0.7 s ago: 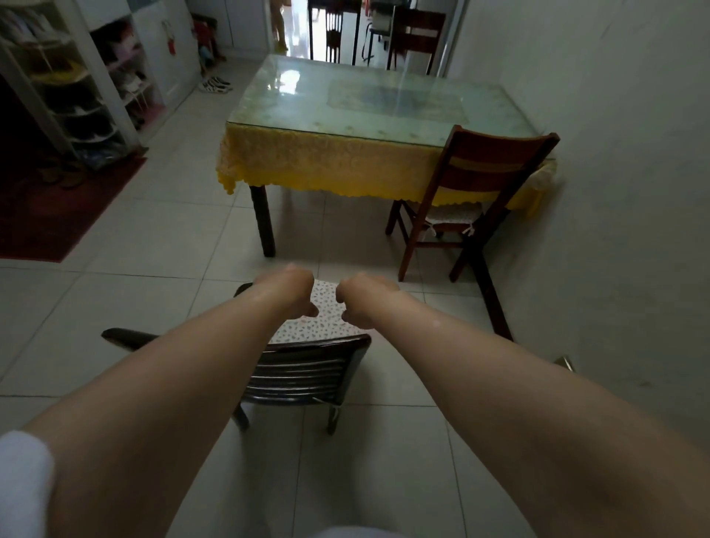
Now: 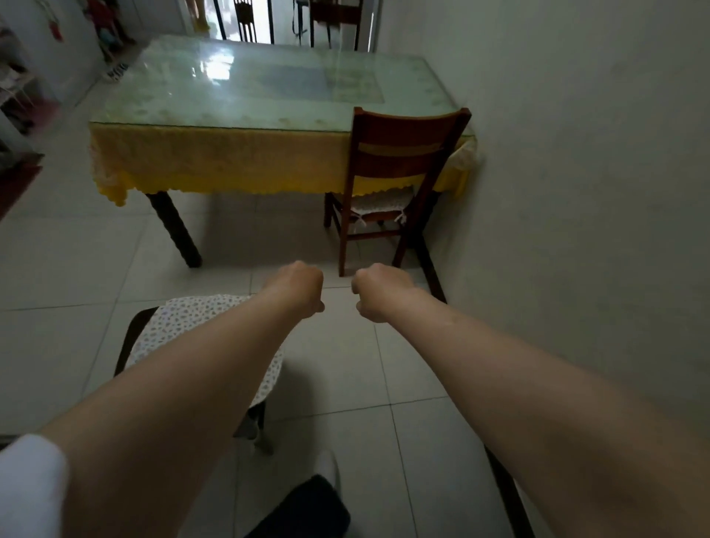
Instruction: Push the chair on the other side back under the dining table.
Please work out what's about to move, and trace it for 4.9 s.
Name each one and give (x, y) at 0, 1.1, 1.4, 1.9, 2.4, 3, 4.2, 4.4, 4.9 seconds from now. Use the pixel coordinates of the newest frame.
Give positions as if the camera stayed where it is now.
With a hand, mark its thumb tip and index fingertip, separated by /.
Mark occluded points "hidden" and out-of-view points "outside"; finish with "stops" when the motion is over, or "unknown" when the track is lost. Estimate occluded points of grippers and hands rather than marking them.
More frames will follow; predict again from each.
reddish-brown wooden chair with floral cushion: (386, 189) (386, 189) (386, 189) (389, 186) (389, 195) (386, 199) (390, 229) (392, 240) (402, 270)
left hand: (322, 303)/(307, 299) (397, 161)/(393, 162) (392, 140)/(386, 141) (396, 127)/(390, 123) (384, 127)/(388, 131) (383, 130)/(387, 133) (393, 172)/(396, 172) (396, 186)/(399, 188) (416, 230)/(419, 229)
right hand: (365, 297)/(357, 285) (434, 156)/(432, 156) (430, 133)/(428, 135) (429, 118)/(424, 116) (432, 126)/(424, 129) (433, 126)/(426, 129) (448, 169)/(442, 168) (452, 184)/(444, 183) (475, 228)/(466, 225)

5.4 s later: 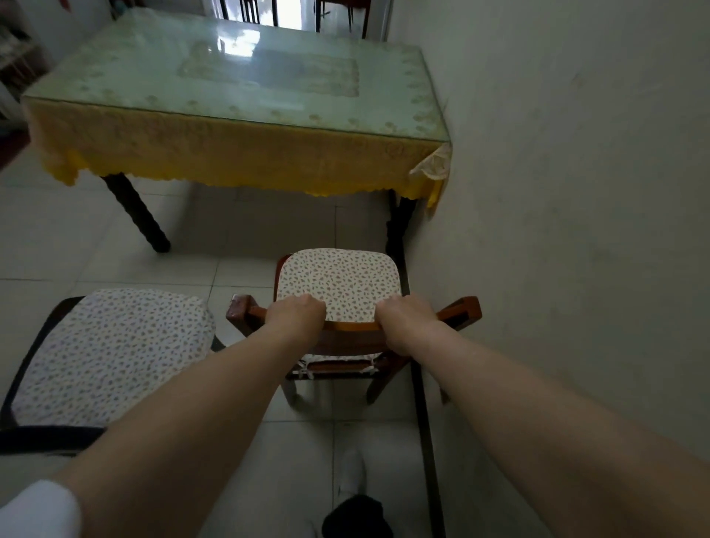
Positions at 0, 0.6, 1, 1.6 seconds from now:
reddish-brown wooden chair with floral cushion: (344, 328) (332, 442) (341, 518) (343, 529)
left hand: (309, 327)/(314, 320) (282, 434)/(293, 424) (279, 515)/(292, 498) (283, 532)/(292, 514)
right hand: (391, 329)/(383, 318) (390, 441)/(379, 427) (404, 523)/(390, 497) outside/(391, 515)

